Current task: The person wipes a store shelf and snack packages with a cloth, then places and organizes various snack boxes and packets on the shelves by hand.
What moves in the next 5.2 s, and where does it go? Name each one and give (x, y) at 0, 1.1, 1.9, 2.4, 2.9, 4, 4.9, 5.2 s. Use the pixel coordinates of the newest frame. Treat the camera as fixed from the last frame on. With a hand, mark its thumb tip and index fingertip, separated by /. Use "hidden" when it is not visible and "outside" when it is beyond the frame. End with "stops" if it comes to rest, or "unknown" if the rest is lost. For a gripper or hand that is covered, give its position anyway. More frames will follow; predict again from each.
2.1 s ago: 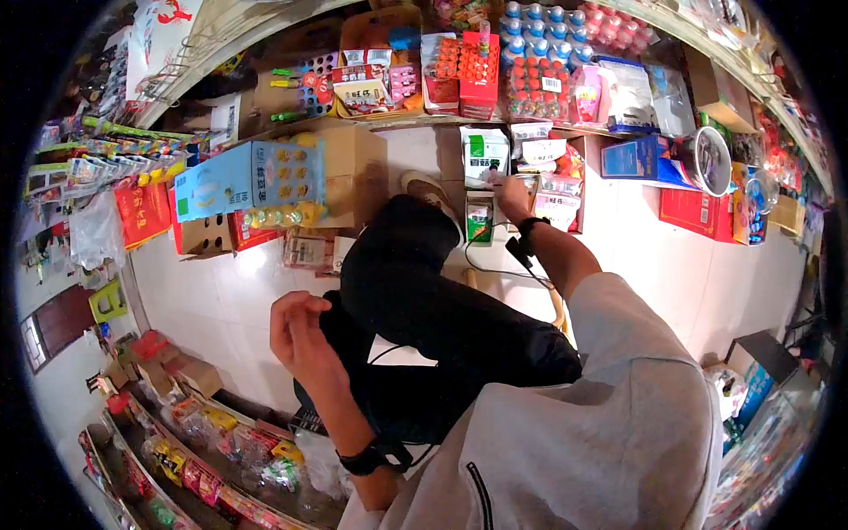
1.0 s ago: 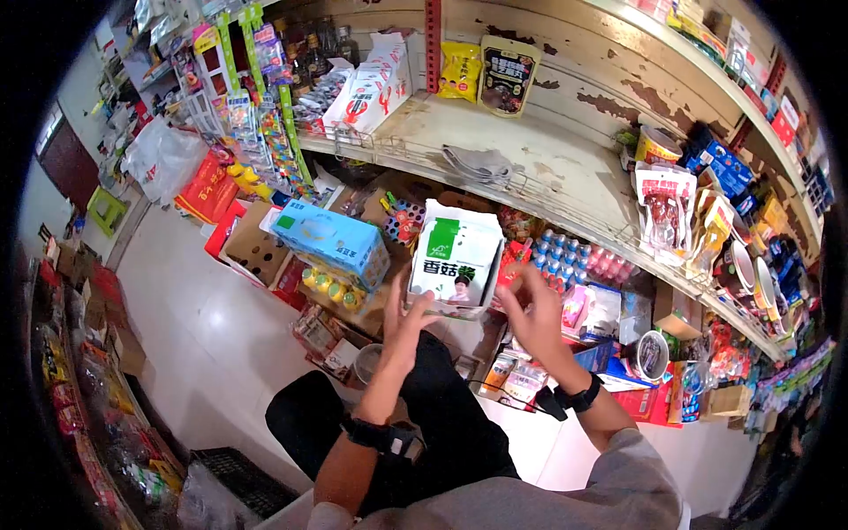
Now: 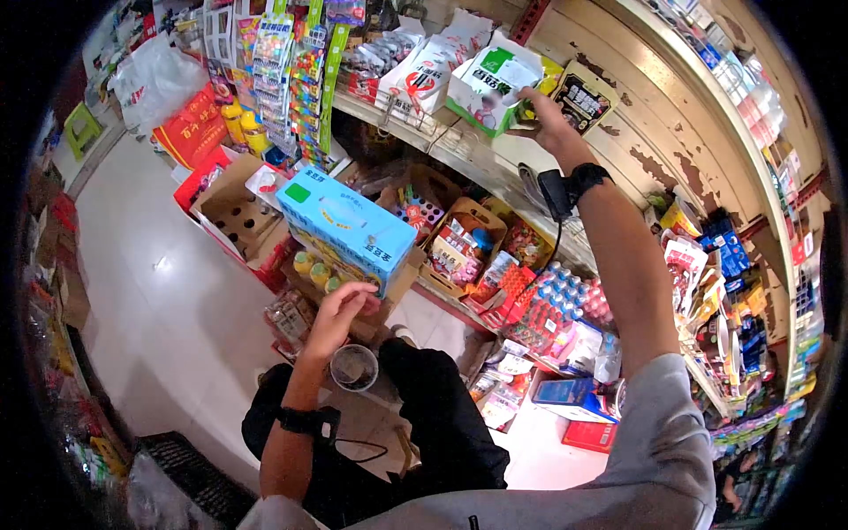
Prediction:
white and green mushroom sauce box: (493, 85) hidden hidden (463, 102) stops
green konjac snack box with white flap: hidden hidden (441, 388) (502, 337) (482, 277) (316, 381) (562, 153) (534, 110)
grey cloth: (553, 197) (553, 197) (553, 197) (553, 197) (553, 197) (338, 178) (341, 201) (341, 201)
left hand: (367, 293)/(375, 288) (369, 317)/(376, 314) (366, 315)/(370, 311) (483, 362)/(476, 319) (484, 327)/(466, 289) (320, 448)/(318, 421) (595, 179)/(557, 145) (477, 163)/(473, 150)
right hand: (519, 91)/(515, 96) (507, 376)/(507, 386) (455, 386)/(459, 387) (534, 336)/(533, 346) (584, 224)/(602, 193) (361, 179)/(354, 156) (593, 157)/(582, 160) (565, 109)/(563, 118)

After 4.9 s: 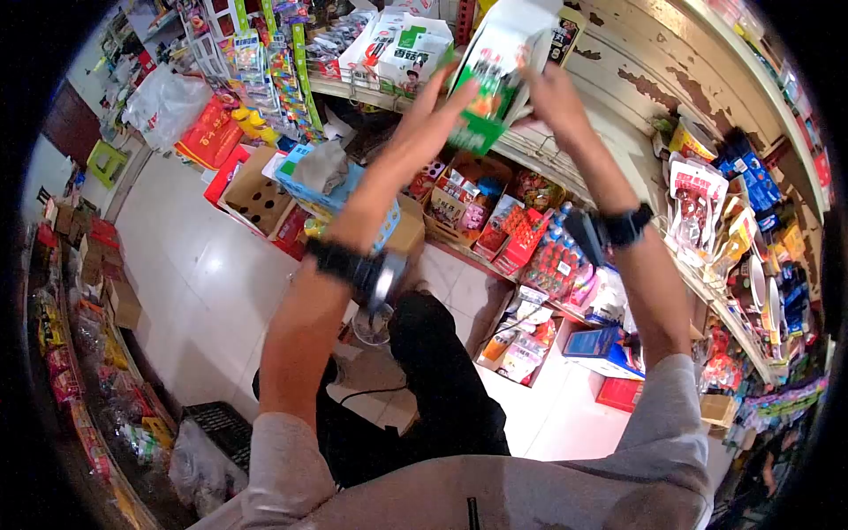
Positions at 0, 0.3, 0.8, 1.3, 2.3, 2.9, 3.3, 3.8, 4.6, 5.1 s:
green konjac snack box with white flap: (497, 77) (494, 48) (466, 71) stops
round plastic Snickers tub: (374, 325) (374, 325) (374, 325) (374, 325) (374, 325) (374, 325) (374, 325) (371, 320) (373, 323) (353, 314)
left hand: (475, 81)/(458, 66) (390, 105)/(391, 95) (339, 219)/(348, 215) (330, 245)/(339, 240) (299, 297)/(302, 291) (343, 316)/(346, 309) (357, 333)/(360, 334) (370, 327)/(362, 321) (353, 323)/(356, 328) (316, 317)/(319, 314)
right hand: (519, 70)/(517, 78) (514, 38)/(519, 48) (476, 54)/(478, 71) (367, 176)/(355, 165) (509, 354)/(506, 343) (521, 391)/(517, 385) (469, 295)/(464, 291) (356, 302)/(362, 300) (375, 315)/(383, 307) (371, 303)/(375, 289)

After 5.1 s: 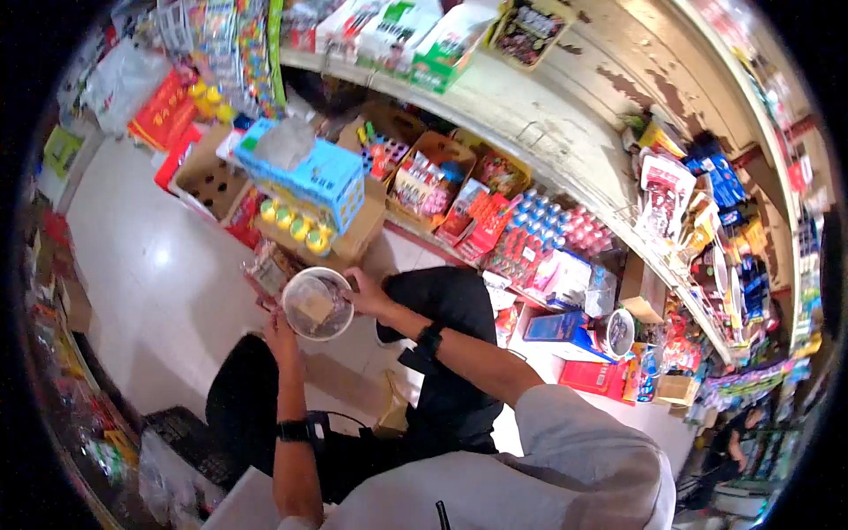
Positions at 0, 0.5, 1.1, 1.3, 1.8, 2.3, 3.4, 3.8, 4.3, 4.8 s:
green konjac snack box with white flap: (448, 49) (448, 49) (448, 49) (448, 49) (454, 43) (451, 42) (506, 56) (495, 66) (508, 54) (488, 53)
round plastic Snickers tub: (318, 303) (491, 192) (554, 89) (546, 84) (551, 81) (555, 78) outside outside (446, 9) outside
left hand: (278, 308)/(280, 305) (423, 194)/(423, 173) (499, 144)/(505, 128) (456, 124)/(458, 107) (470, 76)/(468, 57) (458, 71)/(456, 61) (497, 90)/(499, 83) (496, 89)/(496, 82) (496, 82)/(495, 83) (478, 80)/(478, 77)
right hand: (337, 291)/(340, 276) (533, 186)/(529, 167) (589, 90)/(584, 93) (582, 84)/(577, 87) (579, 81)/(568, 81) (583, 84)/(575, 86) outside (479, 0)/outside (466, 7)/(458, 8) (503, 4)/(498, 1)

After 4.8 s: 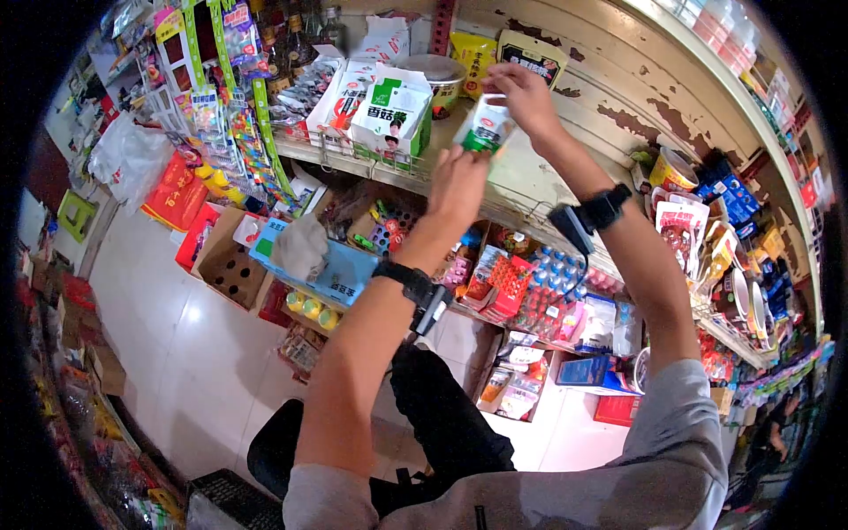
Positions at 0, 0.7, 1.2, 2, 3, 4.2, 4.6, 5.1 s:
green konjac snack box with white flap: (485, 129) (450, 119) (447, 146) stops
left hand: (479, 170)/(478, 164) (443, 174)/(444, 152) (378, 362)/(366, 378) (446, 428)/(445, 422) (469, 339)/(473, 338) (436, 363)/(436, 360) (421, 431)/(417, 432) (428, 408)/(425, 410)
right hand: (493, 77)/(487, 72) (471, 142)/(468, 131) (614, 352)/(614, 374) (579, 455)/(573, 459) (554, 466)/(551, 464) (523, 420)/(526, 422) (524, 414)/(527, 415) (523, 408)/(522, 405)

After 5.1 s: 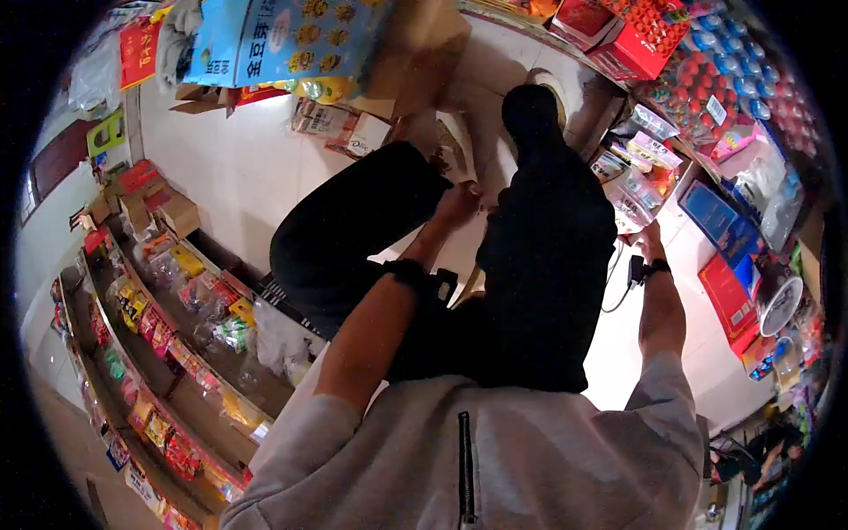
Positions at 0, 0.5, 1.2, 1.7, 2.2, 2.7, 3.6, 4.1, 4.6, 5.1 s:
cardboard box of assorted snack packets: (636, 172) (630, 182) (643, 237) (712, 304) hidden hidden hidden hidden hidden hidden
left hand: (484, 191)/(482, 191) (450, 207)/(458, 207) (565, 233)/(584, 224) (635, 315)/(645, 280) outside/(582, 521) unknown
right hand: (631, 216)/(632, 208) (637, 230)/(635, 229) (635, 286)/(635, 283) (687, 351)/(693, 321) (700, 528)/(717, 497) unknown

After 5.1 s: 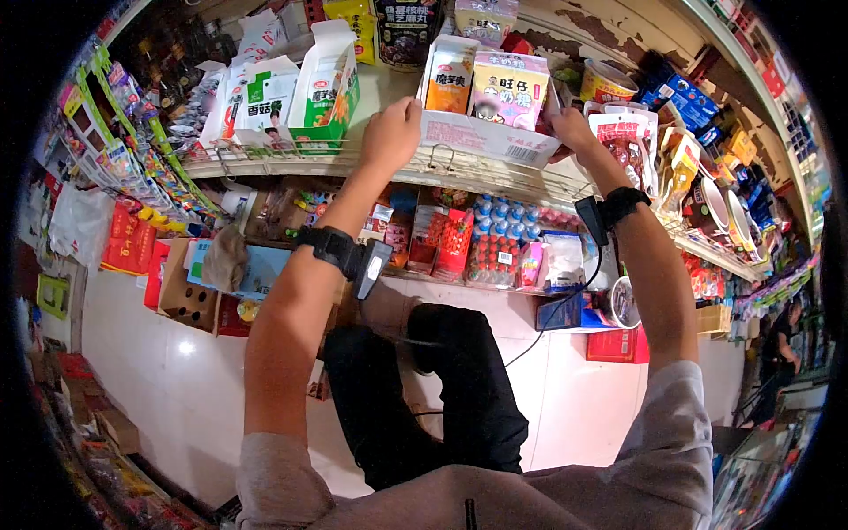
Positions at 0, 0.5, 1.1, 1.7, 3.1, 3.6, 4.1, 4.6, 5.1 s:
cardboard box of assorted snack packets: (488, 99) (506, 113) (533, 114) (522, 144) stops
brown Dove box with snack packs: (285, 358) (285, 358) (285, 358) (285, 358) (285, 358) (319, 381) (323, 381) (314, 394) (286, 397)
left hand: (420, 104)/(415, 107) (446, 148)/(431, 126) (485, 156)/(462, 135) (288, 322)/(302, 344) (322, 390)/(327, 392) (342, 409)/(340, 413) (308, 396)/(304, 393) (303, 419)/(300, 412) (269, 433)/(265, 421)
right hand: (549, 117)/(548, 122) (564, 130)/(564, 133) (591, 142)/(598, 144) (595, 220)/(599, 236) (302, 386)/(305, 390) (339, 372)/(338, 356) (356, 370)/(358, 357) (338, 378)/(340, 371) (316, 368)/(314, 361)

